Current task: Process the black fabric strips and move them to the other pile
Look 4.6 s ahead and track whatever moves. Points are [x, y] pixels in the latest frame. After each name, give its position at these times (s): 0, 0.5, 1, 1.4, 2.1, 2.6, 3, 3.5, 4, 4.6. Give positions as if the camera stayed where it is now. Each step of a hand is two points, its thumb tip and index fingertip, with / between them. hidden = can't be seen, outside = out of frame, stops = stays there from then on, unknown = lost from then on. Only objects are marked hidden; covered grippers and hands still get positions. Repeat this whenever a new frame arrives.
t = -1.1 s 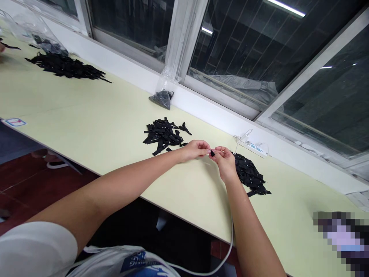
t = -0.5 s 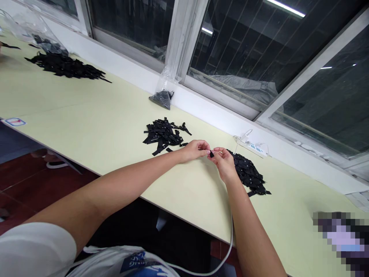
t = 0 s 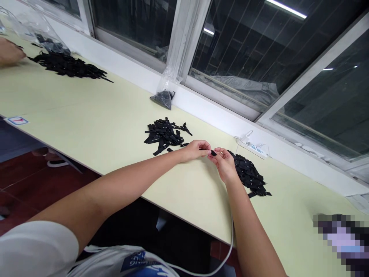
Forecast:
small black fabric strip: [213, 153] [212, 154] [211, 153] [211, 151] [211, 152] [243, 156] [252, 163] hidden hidden hidden
left hand: [212, 153]/[211, 152] [212, 154]/[209, 152] [210, 155]/[208, 152] [210, 152]/[208, 151] [209, 153]/[209, 151] [208, 151]/[207, 151] [205, 147]/[205, 146] [204, 149]/[204, 149] [193, 136]/[194, 136] [183, 125]/[184, 125]
right hand: [212, 151]/[216, 150] [211, 152]/[215, 151] [210, 152]/[213, 151] [210, 152]/[213, 150] [211, 151]/[213, 150] [241, 157]/[240, 156] [250, 164]/[251, 162] [242, 156]/[244, 152] [230, 154]/[231, 150] [229, 155]/[230, 152]

